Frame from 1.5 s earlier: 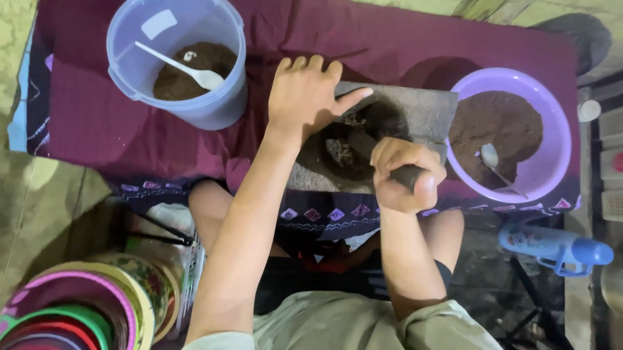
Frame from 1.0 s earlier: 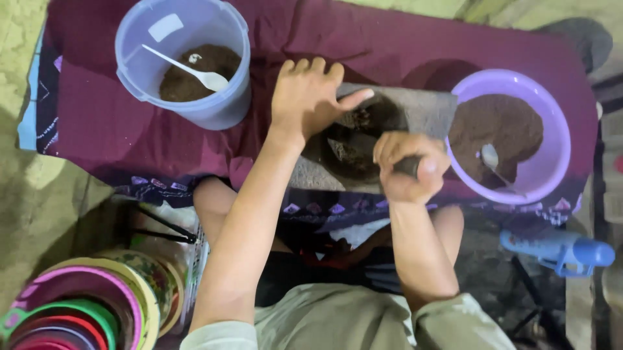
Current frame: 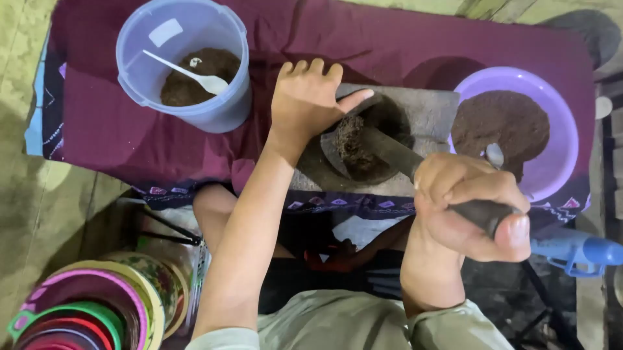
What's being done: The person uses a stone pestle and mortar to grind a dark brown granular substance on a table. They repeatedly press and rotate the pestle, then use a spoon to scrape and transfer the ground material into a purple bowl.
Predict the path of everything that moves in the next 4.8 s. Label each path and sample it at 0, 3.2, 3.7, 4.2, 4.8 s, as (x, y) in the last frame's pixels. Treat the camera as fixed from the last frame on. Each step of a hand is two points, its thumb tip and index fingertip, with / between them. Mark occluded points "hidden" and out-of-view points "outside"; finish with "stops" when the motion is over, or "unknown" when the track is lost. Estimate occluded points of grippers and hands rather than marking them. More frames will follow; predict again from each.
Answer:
dark grey stone pestle: (421, 171) (419, 170) (384, 151) (395, 161) (442, 188)
right hand: (490, 202)/(438, 191) (499, 201)/(461, 187) (450, 167)/(451, 171) (450, 171)/(412, 167) (510, 176)/(450, 166)

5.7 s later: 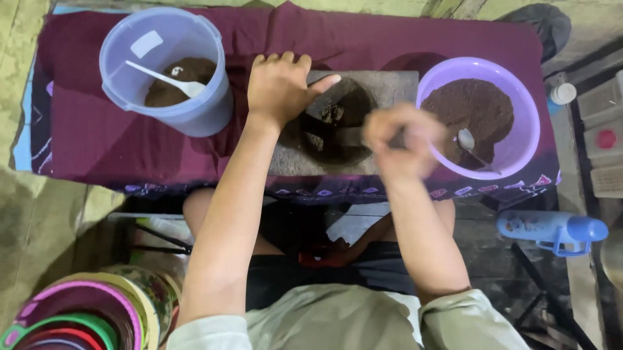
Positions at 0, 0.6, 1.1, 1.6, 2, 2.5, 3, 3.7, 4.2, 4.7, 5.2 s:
dark grey stone pestle: (370, 135) (364, 127) (395, 106) (374, 104) (364, 70) (359, 64) (360, 72) (355, 125) (351, 130) (349, 122) (353, 117)
left hand: (338, 81)/(298, 74) (340, 79)/(299, 72) (338, 78)/(296, 75) (339, 73)/(299, 68) (333, 64)/(300, 71) (329, 57)/(302, 69) (417, 22)/(398, 11) (390, 89)/(360, 132) (371, 108)/(350, 143) (366, 101)/(357, 124) (376, 90)/(356, 124)
right hand: (424, 135)/(390, 139) (421, 106)/(386, 117) (472, 94)/(421, 98) (439, 88)/(392, 95) (388, 23)/(362, 33) (385, 46)/(383, 44) (365, 58)/(377, 66) (344, 88)/(375, 81) stops

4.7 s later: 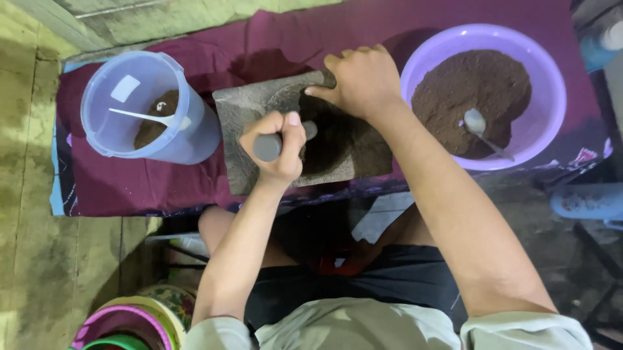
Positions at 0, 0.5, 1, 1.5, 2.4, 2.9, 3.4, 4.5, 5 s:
dark grey stone pestle: (290, 137) (292, 131) (281, 146) (273, 156) (271, 146) (283, 136) (282, 147) (281, 137) (285, 134)
left hand: (293, 115)/(292, 140) (297, 103)/(289, 141) (281, 122)/(275, 161) (265, 142)/(261, 177) (271, 120)/(268, 157) (284, 109)/(281, 146) (287, 120)/(279, 146) (283, 110)/(270, 146) (284, 109)/(272, 135)

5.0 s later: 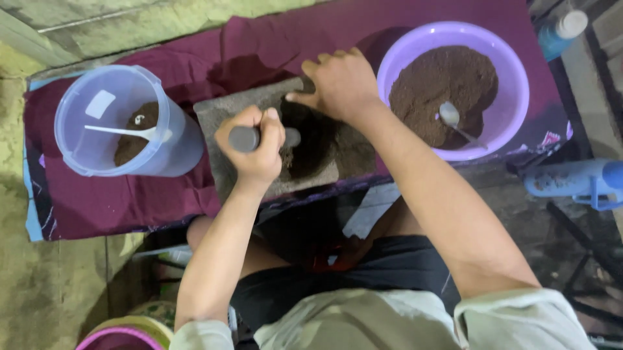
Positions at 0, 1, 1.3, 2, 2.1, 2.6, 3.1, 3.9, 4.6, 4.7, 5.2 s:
dark grey stone pestle: (270, 138) (262, 137) (240, 147) (267, 127) (268, 123) (278, 123) (293, 139) (251, 138) (252, 136) (249, 141) (270, 136)
left hand: (267, 115)/(258, 140) (248, 113)/(243, 134) (216, 137)/(216, 151) (263, 100)/(256, 134) (260, 93)/(254, 120) (278, 90)/(276, 133) (298, 116)/(281, 151) (182, 144)/(175, 155) (207, 149)/(206, 151) (197, 143)/(211, 144) (217, 142)/(246, 133)

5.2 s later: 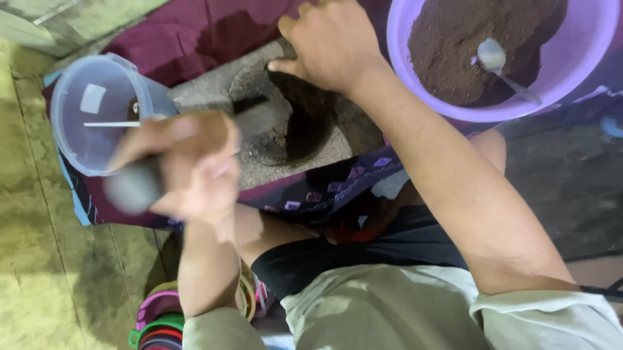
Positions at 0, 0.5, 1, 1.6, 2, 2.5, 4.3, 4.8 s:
dark grey stone pestle: (214, 144) (260, 112) (254, 108) (213, 105) (220, 89) (251, 88) (252, 149) (240, 144)
left hand: (153, 159)/(169, 153) (256, 79)/(244, 111) (257, 69)/(253, 115) (136, 77)/(173, 75) (135, 44)/(202, 82) (247, 24)/(242, 59) (259, 135)/(247, 168) (227, 133)/(224, 155)

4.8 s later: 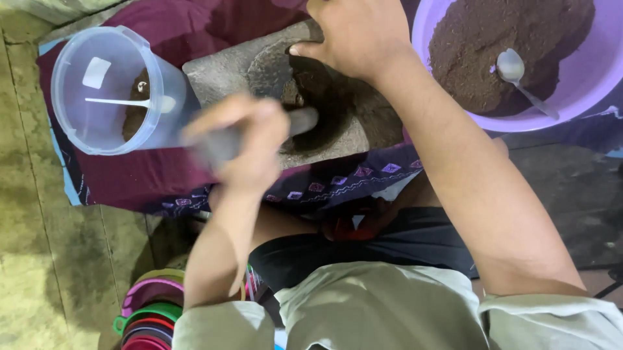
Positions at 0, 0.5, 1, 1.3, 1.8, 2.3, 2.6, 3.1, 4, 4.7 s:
dark grey stone pestle: (265, 132) (245, 133) (259, 118) (271, 121) (265, 98) (256, 64) (256, 45) (261, 34) (116, 39) (225, 35)
left hand: (253, 119)/(247, 142) (227, 102)/(220, 145) (266, 109)/(249, 137) (255, 88)/(256, 124) (262, 54)/(259, 95) (259, 11)/(248, 33) (265, 20)/(258, 34) (283, 10)/(256, 25) outside outside
right hand: (295, 50)/(323, 18) (296, 51)/(322, 19) (296, 50)/(317, 15) (294, 54)/(328, 21) (295, 52)/(329, 21) (295, 41)/(328, 16) (301, 8)/(322, 11) outside/(331, 9) outside/(341, 22) (304, 1)/(343, 29)

